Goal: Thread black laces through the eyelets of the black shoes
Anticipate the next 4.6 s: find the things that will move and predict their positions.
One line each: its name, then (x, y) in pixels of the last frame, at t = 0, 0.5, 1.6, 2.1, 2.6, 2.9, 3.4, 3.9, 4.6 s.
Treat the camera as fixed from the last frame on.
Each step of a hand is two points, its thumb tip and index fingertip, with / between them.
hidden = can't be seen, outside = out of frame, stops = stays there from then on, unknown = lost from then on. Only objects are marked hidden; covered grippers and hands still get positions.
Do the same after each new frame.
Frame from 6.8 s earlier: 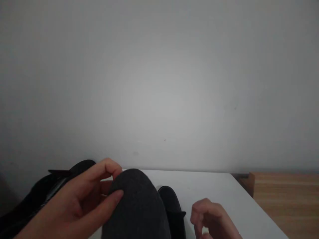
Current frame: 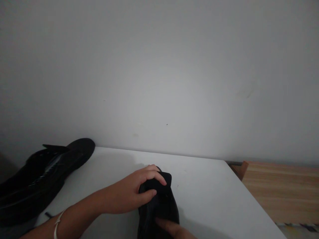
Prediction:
black shoe: (159, 211) (160, 213) (158, 198) stops
black shoelace: (49, 215) (49, 215) (49, 215) (56, 231) (115, 208) (158, 161) (188, 171) (174, 200) (166, 188)
left hand: (154, 192)/(167, 187) (158, 225)/(168, 192) outside/(58, 212) (59, 208)/(62, 216) (150, 187)/(153, 194) (101, 169)/(99, 185) (67, 149)/(64, 167) (57, 140)/(65, 131) (135, 174)/(135, 186)

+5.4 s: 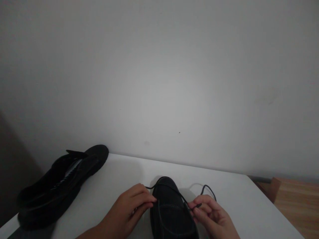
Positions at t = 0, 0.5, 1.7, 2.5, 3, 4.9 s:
black shoelace: (174, 190) (177, 192) (175, 191) (174, 192) (167, 191) (199, 195)
left hand: (152, 203)/(159, 205) (147, 208)/(157, 206) (156, 205)/(154, 210) (154, 207)/(156, 206) (152, 212)/(157, 206) (148, 188)/(144, 194)

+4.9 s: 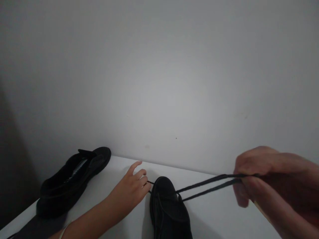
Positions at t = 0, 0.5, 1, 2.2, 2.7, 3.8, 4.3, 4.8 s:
black shoelace: (192, 191) (204, 193) hidden hidden hidden (199, 204) (181, 200) (181, 200)
left hand: (149, 184)/(146, 190) (156, 198)/(167, 192) (160, 196)/(164, 193) unknown

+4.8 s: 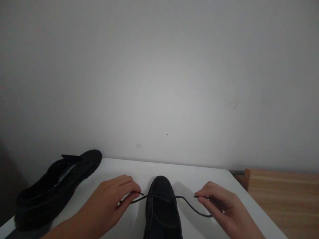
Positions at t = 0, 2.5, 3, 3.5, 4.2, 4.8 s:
black shoelace: (168, 197) (165, 199) (165, 197) (164, 198) (162, 199) (161, 199)
left hand: (136, 190)/(139, 195) (145, 204)/(149, 209) (144, 203)/(155, 196) (146, 205)/(156, 201) (143, 205)/(151, 204) (143, 205)/(153, 201)

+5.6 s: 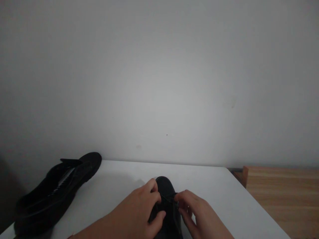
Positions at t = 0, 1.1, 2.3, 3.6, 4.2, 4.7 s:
black shoe: (167, 212) (165, 224) (165, 224) (164, 222) (163, 222) (167, 230)
black shoelace: (168, 199) (177, 203) (171, 208) (170, 209) (168, 212) (176, 213)
left hand: (160, 214)/(162, 212) (166, 159)/(169, 176) (157, 205)/(151, 214) outside outside (184, 220)/outside
right hand: (184, 209)/(173, 206) (195, 160)/(192, 174) (181, 217)/(186, 226) outside outside (179, 197)/(185, 237)

